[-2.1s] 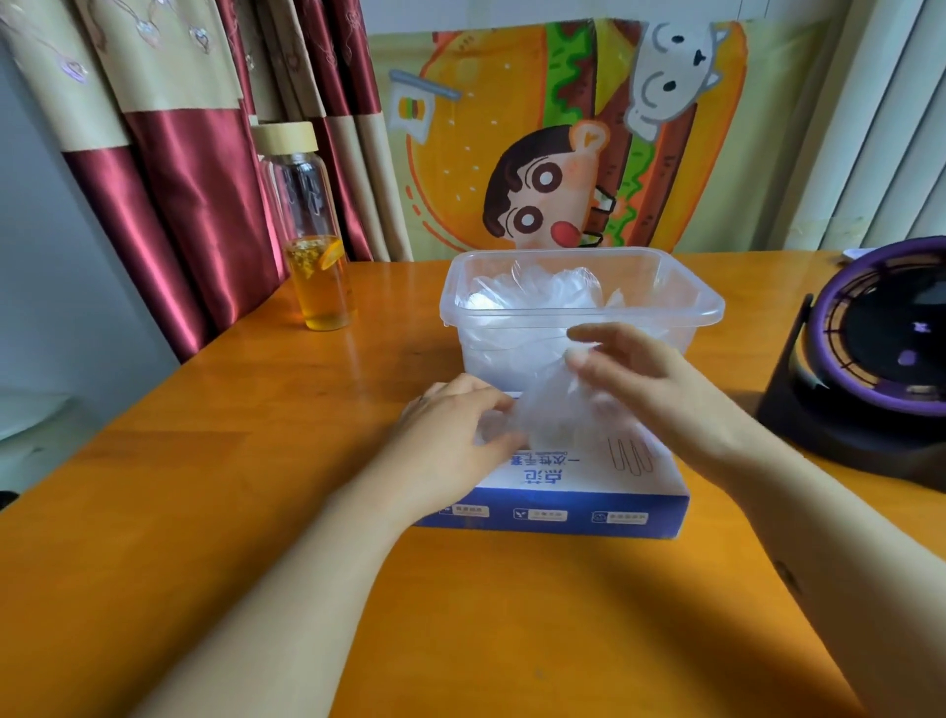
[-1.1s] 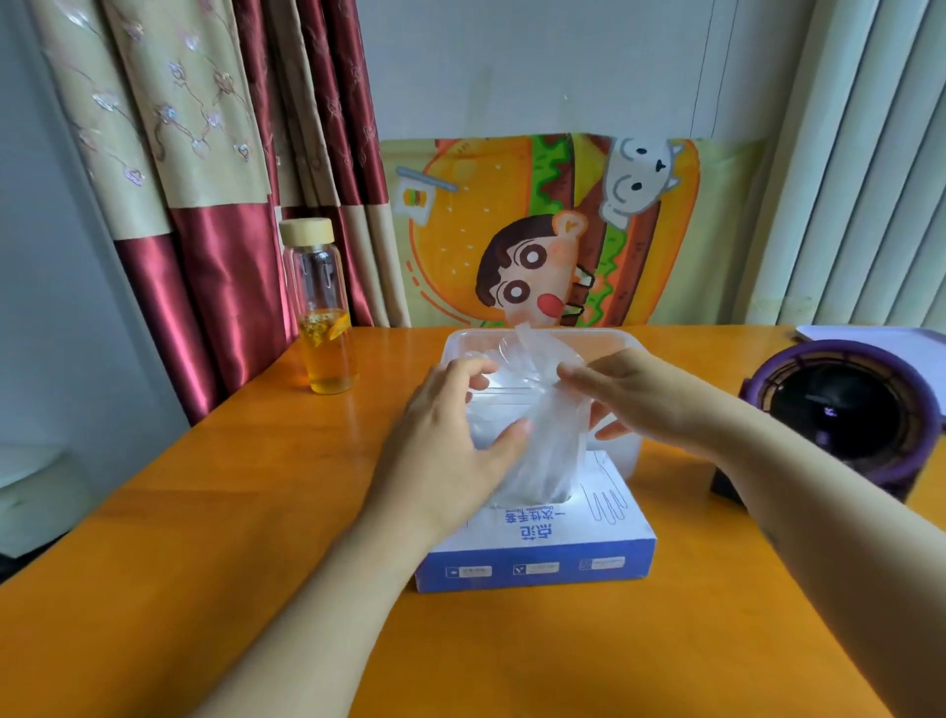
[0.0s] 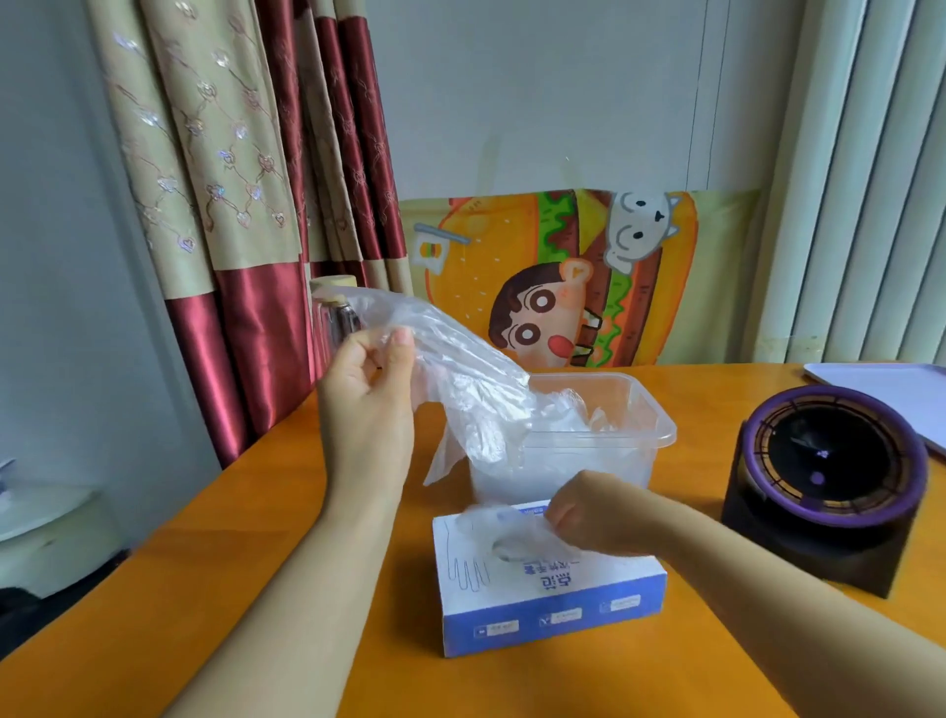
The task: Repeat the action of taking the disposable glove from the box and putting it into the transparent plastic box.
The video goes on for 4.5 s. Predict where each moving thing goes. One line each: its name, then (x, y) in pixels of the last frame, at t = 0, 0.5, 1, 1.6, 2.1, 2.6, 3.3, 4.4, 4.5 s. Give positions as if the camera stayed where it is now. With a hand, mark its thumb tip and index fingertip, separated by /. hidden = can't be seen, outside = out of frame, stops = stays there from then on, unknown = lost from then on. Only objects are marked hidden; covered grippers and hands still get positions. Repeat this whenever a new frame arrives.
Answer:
blue and white glove box: (547, 574) (540, 567) (540, 567) (540, 567) (540, 567) (540, 567) (545, 602) (537, 580) (537, 580)
clear disposable glove: (451, 370) (494, 342) (530, 333) (533, 396) (549, 429) (549, 427) hidden hidden hidden
clear disposable glove: (510, 533) (510, 533) (510, 533) (510, 533) (510, 533) (510, 533) (554, 538) (507, 478) (514, 478)
left hand: (400, 322)/(412, 334) (468, 287)/(476, 302) (534, 295)/(528, 313) (456, 300)/(461, 280) (528, 451)/(542, 423) (528, 443)/(533, 425) (551, 546)/(537, 535) (480, 340)/(488, 355) (494, 347)/(503, 366)
right hand: (558, 527)/(559, 542) (530, 393)/(542, 387) (557, 292)/(578, 281) (618, 369)/(602, 365) (567, 464)/(547, 419) (583, 456)/(568, 418) (553, 558)/(535, 511) (522, 399)/(520, 387) (522, 404)/(502, 397)

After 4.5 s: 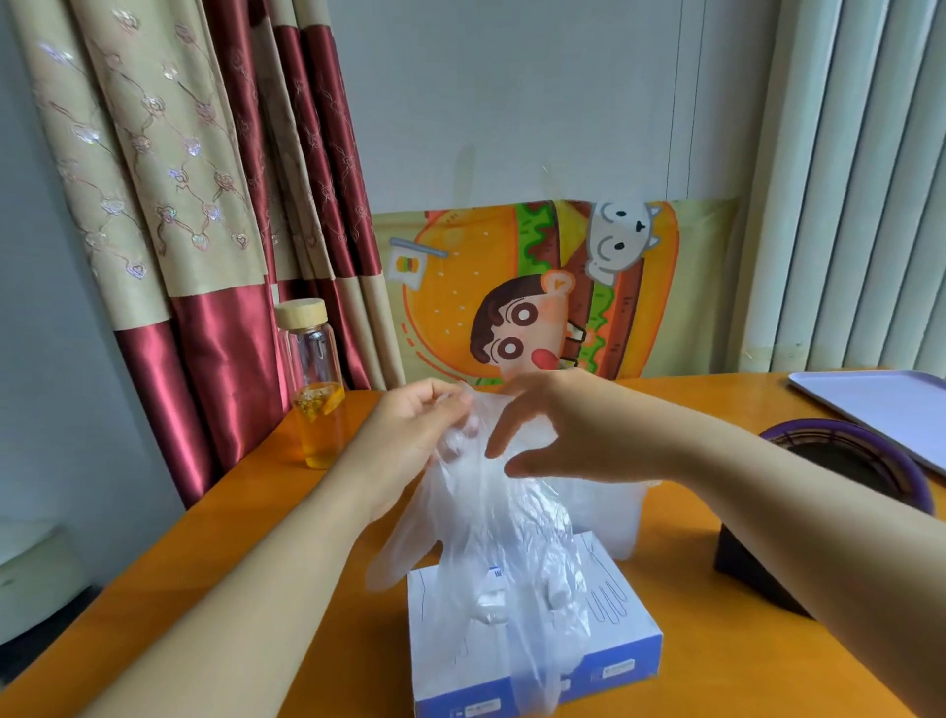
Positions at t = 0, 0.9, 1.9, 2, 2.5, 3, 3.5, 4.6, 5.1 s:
clear disposable glove: (495, 533) (544, 441) (539, 467) (533, 464) hidden hidden hidden hidden hidden
clear disposable glove: hidden hidden hidden hidden (510, 590) (510, 597) (515, 469) (522, 441) (527, 445)
left hand: (469, 390)/(480, 409) (540, 468)/(528, 468) (506, 490)/(524, 476) (499, 471)/(514, 458) (497, 588)/(511, 534) (493, 673)/(497, 609) (501, 687)/(489, 522) (539, 405)/(538, 424) (497, 377)/(506, 356)
right hand: (499, 459)/(477, 450) (595, 430)/(571, 414) (571, 492)/(552, 451) (568, 498)/(550, 445) (540, 580)/(524, 599) (510, 588)/(507, 594) (542, 387)/(538, 390) (577, 433)/(568, 393) (581, 450)/(573, 415)

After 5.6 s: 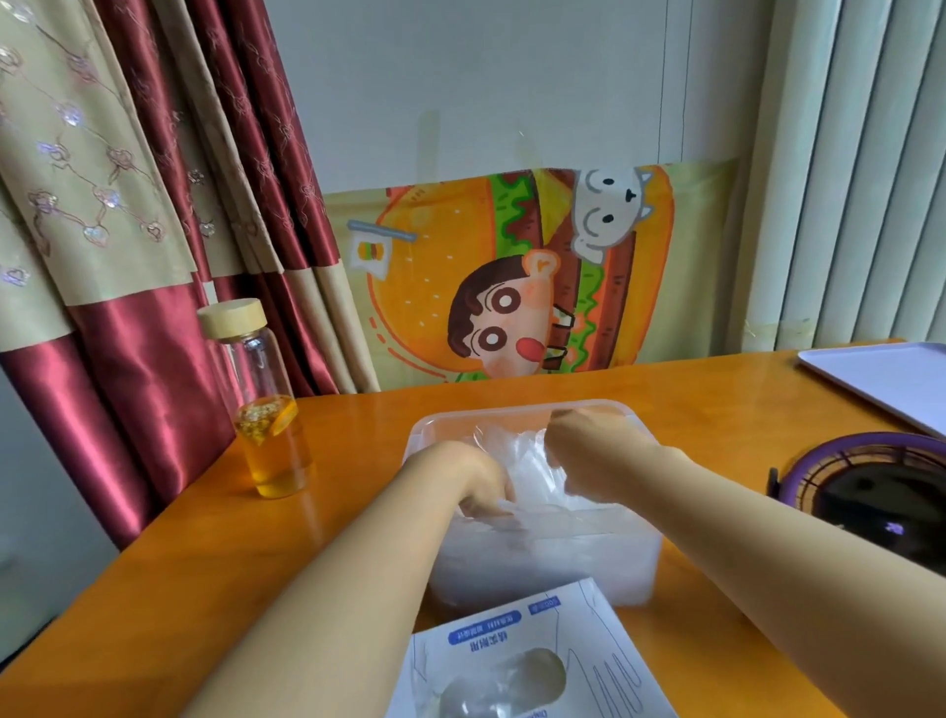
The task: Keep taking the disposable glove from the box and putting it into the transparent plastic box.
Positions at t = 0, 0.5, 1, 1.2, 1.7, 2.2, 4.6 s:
blue and white glove box: (525, 666) (525, 666) (525, 666) (525, 666) (525, 699) (527, 695) (511, 663)
clear disposable glove: hidden hidden (482, 690) (482, 690) (482, 677) (485, 684) (395, 635)
left hand: (501, 509)/(512, 491) (484, 526)/(481, 501) (448, 444)/(476, 412) (449, 540)/(478, 520) (499, 696)/(499, 622) (513, 713)/(509, 649) (376, 561)/(379, 559)
right hand: (563, 466)/(549, 447) (553, 535)/(541, 471) (542, 468)/(539, 440) (510, 565)/(500, 572) (495, 680)/(484, 697) (459, 609)/(456, 587) (486, 698)/(469, 651)

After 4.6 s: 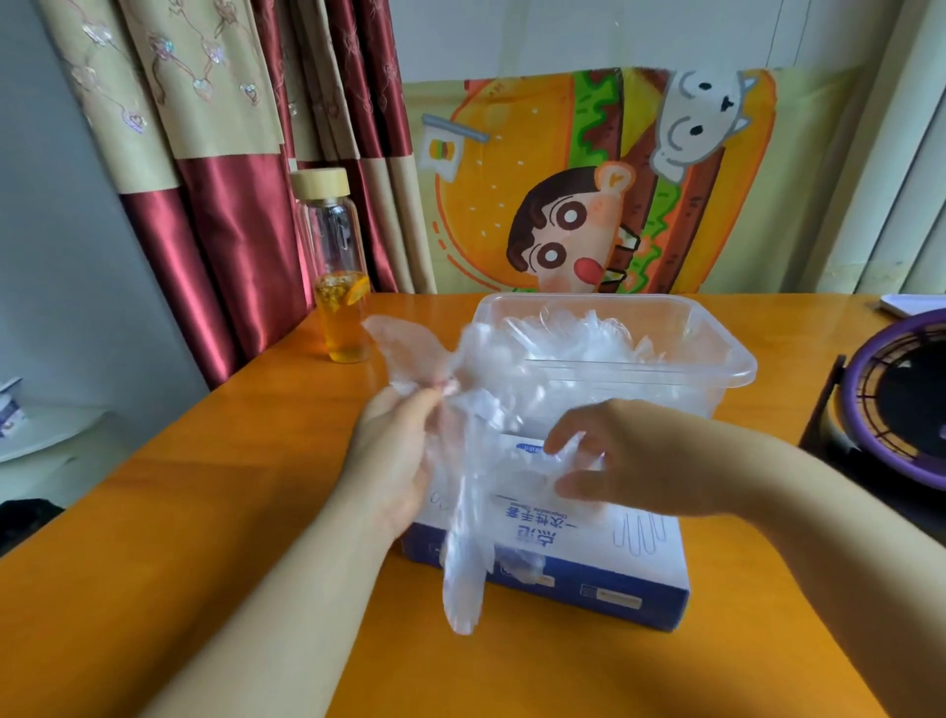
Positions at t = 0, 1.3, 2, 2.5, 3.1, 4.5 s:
clear disposable glove: (466, 437) (491, 268) (595, 365) (588, 341) hidden hidden
clear disposable glove: hidden (530, 471) (530, 471) (530, 471) (553, 452) (576, 321)
left hand: (454, 379)/(456, 377) (467, 227)/(488, 229) (546, 392)/(543, 378) (577, 339)/(556, 337) (555, 453)/(554, 410) (609, 245)/(610, 231)
right hand: (543, 486)/(528, 458) (591, 230)/(556, 200) (658, 391)/(647, 358) (633, 326)/(633, 292) (568, 405)/(555, 413) (607, 255)/(591, 235)

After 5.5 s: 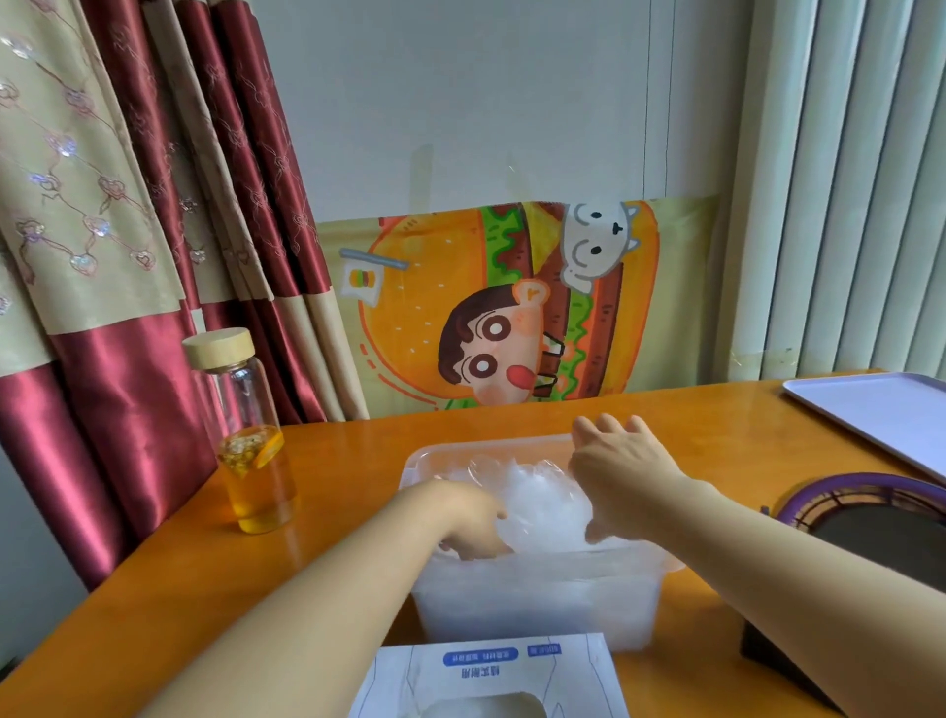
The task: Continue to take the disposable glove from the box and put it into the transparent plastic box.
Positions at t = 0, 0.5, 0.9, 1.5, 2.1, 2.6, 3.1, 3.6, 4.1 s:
blue and white glove box: (491, 684) (491, 684) (491, 684) outside (519, 700) (515, 691) (502, 677) stops
clear disposable glove: (532, 511) (519, 523) (500, 509) hidden hidden hidden hidden hidden hidden
clear disposable glove: hidden hidden hidden outside outside (485, 710) (525, 601) (475, 675) (450, 560)
left hand: (511, 548)/(508, 502) (497, 539)/(489, 524) (464, 487)/(489, 478) outside/(448, 645) outside/(440, 657) outside/(447, 667) outside/(401, 542) (435, 531)/(490, 512) (440, 478)/(484, 485)
right hand: (571, 525)/(567, 467) (549, 560)/(528, 489) (541, 519)/(536, 468) outside/(443, 716) outside/(454, 696) (454, 602)/(450, 600) (571, 541)/(525, 518) (582, 545)/(552, 558) (488, 571)/(489, 501)

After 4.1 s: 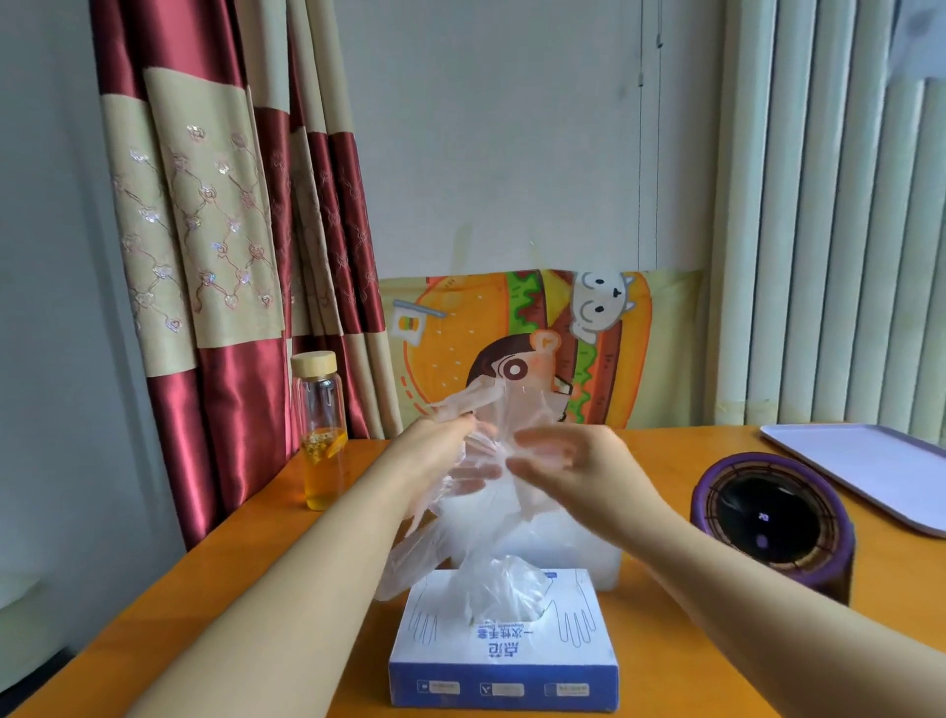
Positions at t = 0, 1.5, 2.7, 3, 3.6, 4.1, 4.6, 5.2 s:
clear disposable glove: (480, 466) (524, 474) (495, 457) (525, 464) (542, 493) (536, 482) (513, 473) (541, 479)
left hand: (476, 426)/(501, 434) (499, 478)/(510, 465) (489, 466)/(504, 472) (505, 488)/(515, 500) (507, 519)/(505, 512) (501, 460)/(503, 462) (496, 438)/(509, 428) (508, 478)/(506, 490)
right hand: (502, 456)/(504, 432) (547, 453)/(535, 440) (539, 487)/(534, 486) (568, 497)/(578, 473) (593, 521)/(590, 500) (595, 516)/(583, 489) (548, 494)/(531, 475) (556, 450)/(540, 449)

